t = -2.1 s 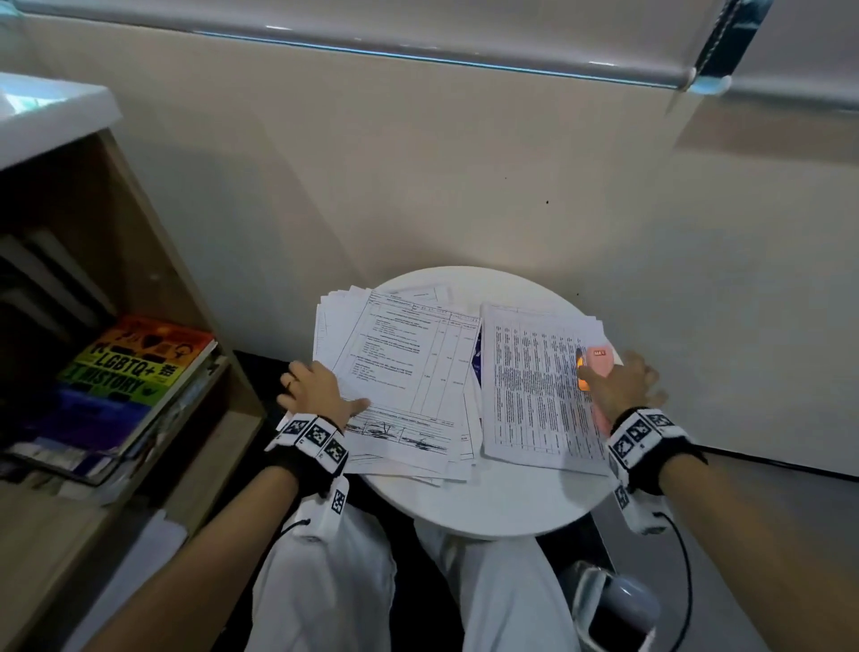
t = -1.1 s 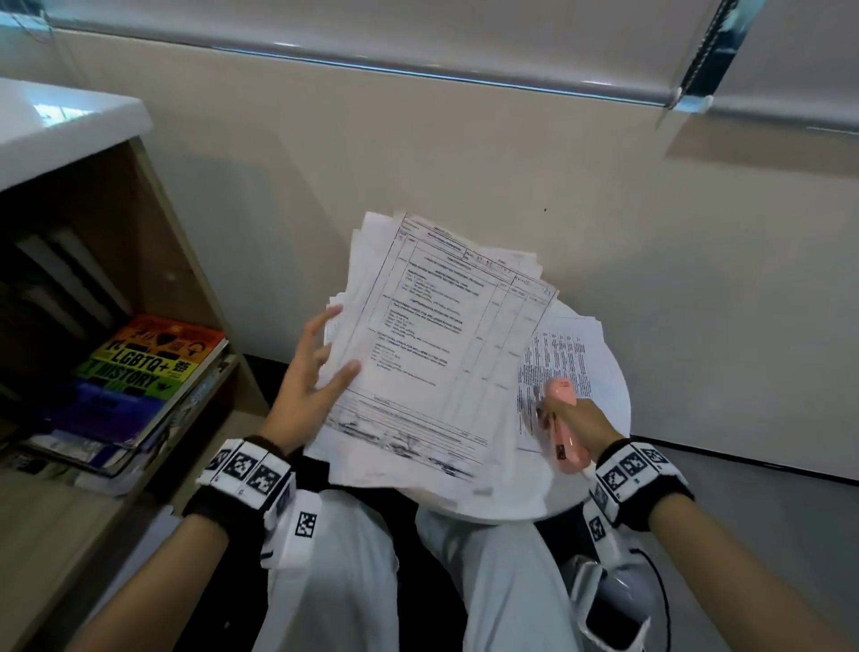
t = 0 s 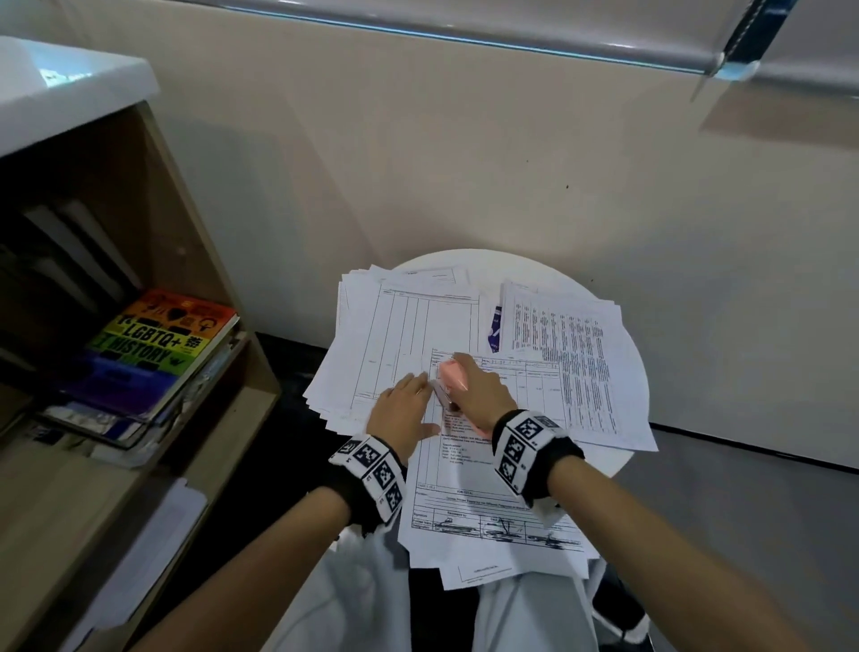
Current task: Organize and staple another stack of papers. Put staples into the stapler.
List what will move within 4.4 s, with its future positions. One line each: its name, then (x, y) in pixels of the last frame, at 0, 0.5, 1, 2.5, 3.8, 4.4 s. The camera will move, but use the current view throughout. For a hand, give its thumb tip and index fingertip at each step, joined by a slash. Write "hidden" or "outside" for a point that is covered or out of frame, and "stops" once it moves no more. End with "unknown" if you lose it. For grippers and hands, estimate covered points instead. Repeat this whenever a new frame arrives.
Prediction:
pink stapler: (458, 387) (438, 382) (432, 368) (526, 367) (573, 377) (785, 548)
set of printed forms with signatures: (494, 464) (491, 463) (490, 456) (495, 452) stops
left hand: (438, 423)/(430, 375) (431, 423)/(429, 394) (432, 426)/(427, 402) (513, 418)/(505, 380) (554, 386)/(550, 378) (687, 455)/(698, 465)
right hand: (445, 386)/(451, 357) (433, 388)/(440, 353) (424, 372)/(437, 347) (519, 374)/(526, 348) (564, 388)/(576, 350) (764, 553)/(802, 512)

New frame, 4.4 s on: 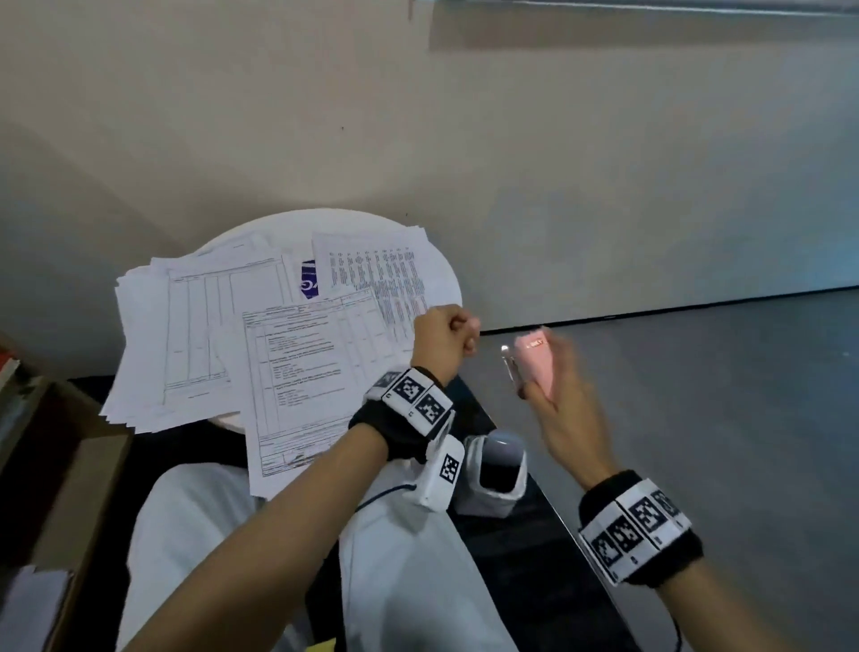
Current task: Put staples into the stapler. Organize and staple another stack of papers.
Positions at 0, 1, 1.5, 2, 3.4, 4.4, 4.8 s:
pink stapler: (534, 366) (687, 550) (661, 500) (495, 353) (386, 350) (379, 306) (365, 314)
set of printed forms with signatures: (322, 383) (322, 383) (322, 383) (322, 383) (317, 392) (308, 373) (296, 355)
left hand: (467, 326)/(475, 331) (506, 438)/(507, 432) (534, 401)/(536, 407) (405, 327)/(385, 308) (245, 377)/(225, 403) (254, 350)/(244, 337) (233, 332)/(199, 307)
right hand: (523, 375)/(539, 335) (667, 539)/(697, 522) (642, 499)/(671, 470) (470, 363)/(479, 360) (366, 349)/(375, 351) (361, 310)/(375, 302) (346, 313)/(351, 325)

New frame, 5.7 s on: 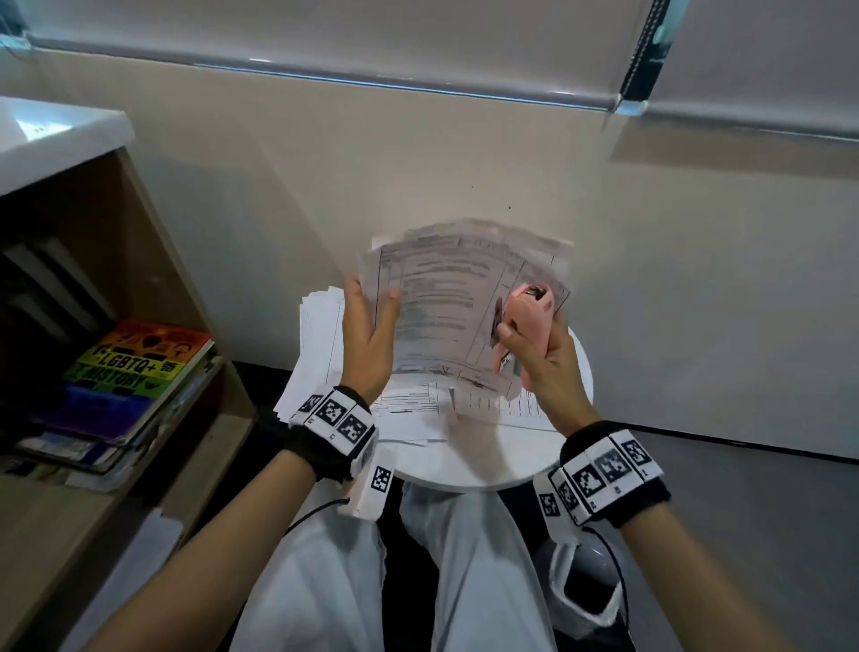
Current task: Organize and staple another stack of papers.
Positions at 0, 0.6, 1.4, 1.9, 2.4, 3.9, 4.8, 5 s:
pink stapler: (525, 327) (534, 317) (538, 300) (493, 196) (432, 215) (553, 359) (507, 408) (507, 407)
set of printed forms with signatures: (459, 309) (464, 321) (457, 320) (467, 388) (465, 390) (511, 356) stops
set of sheets with column table: (360, 350) (360, 350) (360, 350) (360, 350) (360, 350) (360, 350) (381, 347) (384, 350)
left hand: (391, 285)/(383, 260) (409, 292)/(405, 270) (398, 273)/(403, 267) (409, 298)/(415, 294) (410, 298)/(415, 302) (358, 397)/(324, 378) (347, 364)/(330, 370) (347, 364)/(330, 379)
right hand: (500, 325)/(511, 299) (510, 311)/(524, 288) (517, 292)/(534, 277) (474, 158)/(470, 172) (408, 191)/(410, 222) (538, 340)/(551, 354) (486, 400)/(493, 408) (486, 398)/(493, 407)

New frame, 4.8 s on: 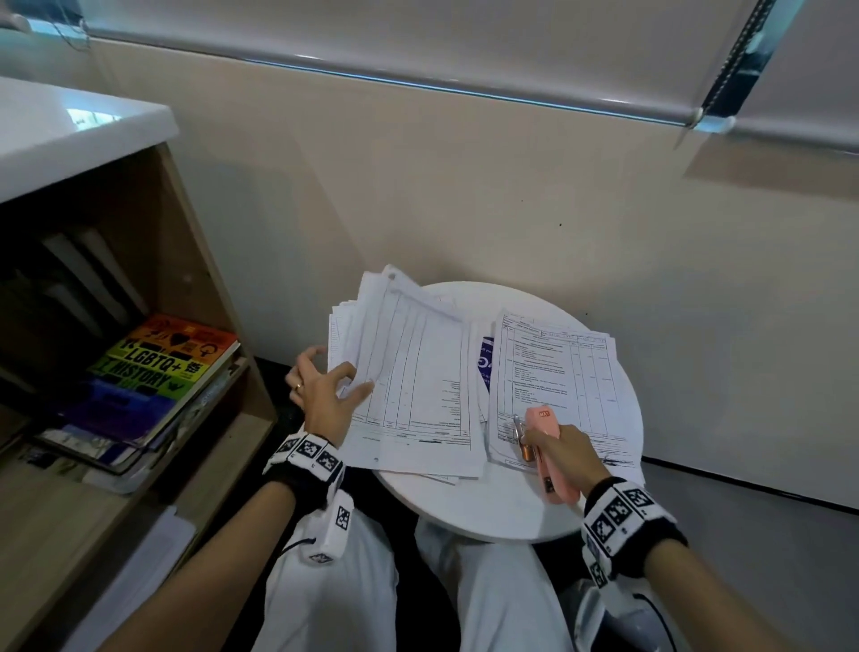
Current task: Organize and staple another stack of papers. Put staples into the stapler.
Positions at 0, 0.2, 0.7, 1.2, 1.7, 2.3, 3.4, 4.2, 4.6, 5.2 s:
pink stapler: (548, 450) (548, 450) (582, 427) (474, 413) (434, 417) (420, 404) (505, 407) (495, 390) (515, 386) (578, 453)
set of sheets with column table: (416, 376) (421, 382) (458, 461) (478, 504) (471, 500) (466, 493) (480, 501) (481, 503) (482, 493) (482, 493)
left hand: (377, 387)/(358, 392) (377, 389)/(357, 403) (410, 466)/(411, 438) (420, 449)/(407, 417) (421, 460)/(403, 408) (417, 468)/(410, 418) (489, 452)/(477, 411) (488, 456)/(482, 407) (483, 398)/(488, 396) (548, 433)/(551, 428)
right hand: (525, 439)/(532, 448) (525, 438)/(532, 448) (559, 406)/(556, 419) (461, 417)/(464, 406) (420, 414)/(428, 387) (418, 410)/(425, 378) (494, 407)/(505, 390) (491, 390)/(503, 374) (510, 395)/(520, 359) (570, 461)/(585, 410)

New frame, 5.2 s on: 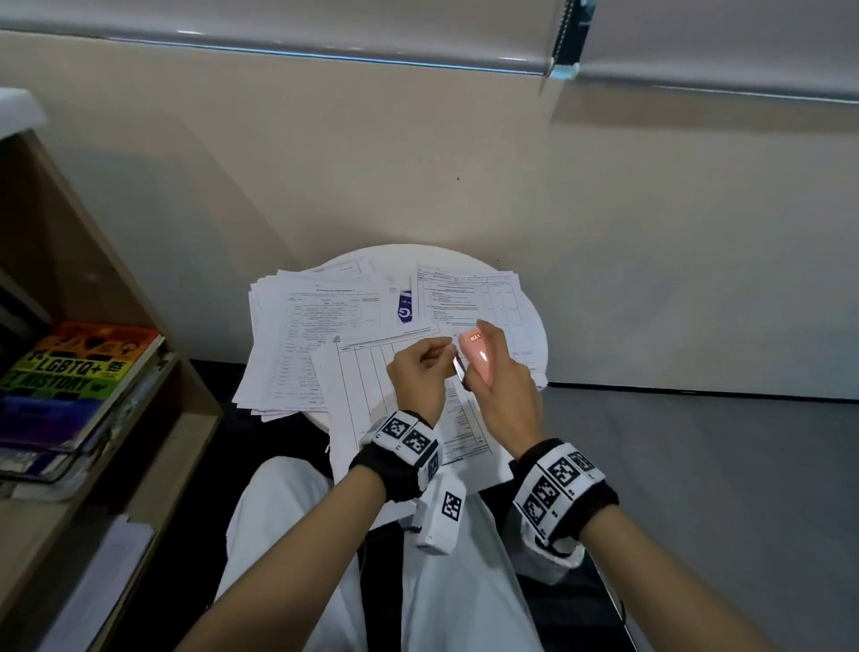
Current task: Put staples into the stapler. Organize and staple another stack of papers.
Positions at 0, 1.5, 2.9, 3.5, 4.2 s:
pink stapler: (476, 358) (769, 626) (472, 386) (475, 387) (470, 380)
left hand: (451, 348)/(453, 344) (595, 468)/(601, 474) (366, 410)/(365, 396) (355, 407)/(340, 371) (344, 370)/(334, 376)
right hand: (471, 365)/(478, 322) (748, 602)/(778, 592) (451, 398)/(465, 392) (451, 400)/(468, 392) (446, 399)/(457, 384)

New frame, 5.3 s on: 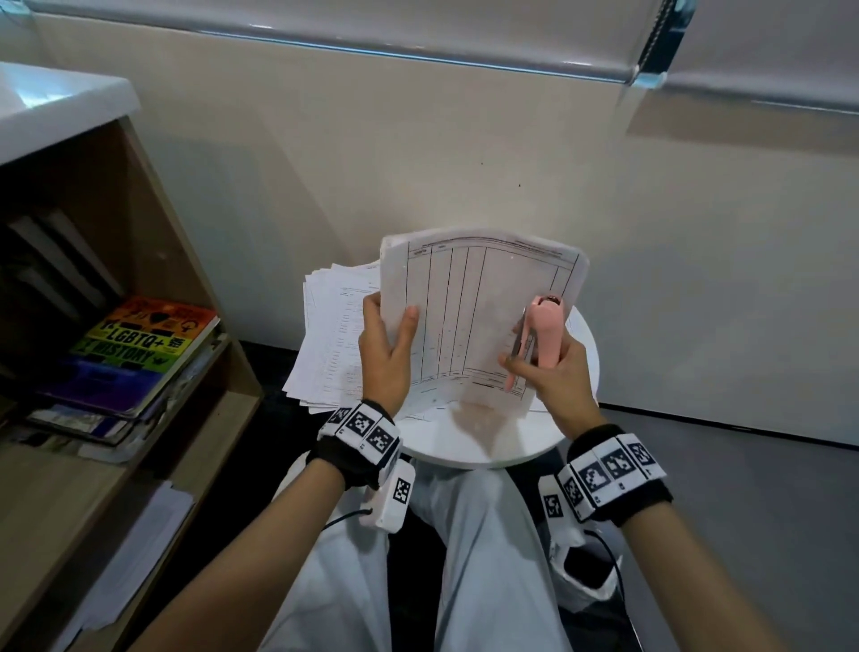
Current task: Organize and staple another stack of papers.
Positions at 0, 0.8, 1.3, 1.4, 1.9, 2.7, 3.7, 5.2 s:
pink stapler: (541, 337) (546, 326) (579, 179) (529, 161) (448, 184) (585, 300) (537, 345) (552, 343)
set of sheets with column table: (472, 323) (484, 316) (487, 348) (501, 358) (501, 371) (468, 347) (525, 334) (516, 318)
set of sheets with printed list: (352, 329) (352, 329) (352, 329) (352, 329) (352, 329) (352, 329) (352, 329) (442, 390)
left hand: (411, 305)/(396, 290) (419, 286)/(417, 271) (419, 302)/(425, 280) (422, 307)/(427, 282) (410, 318)/(424, 314) (379, 309)/(391, 291) (483, 358)/(468, 341) (398, 411)/(400, 391)
right hand: (502, 362)/(517, 332) (509, 345)/(523, 324) (581, 133)/(578, 137) (530, 108)/(527, 118) (422, 143)/(427, 170) (589, 258)/(564, 275) (512, 325)/(526, 332) (542, 322)/(542, 328)

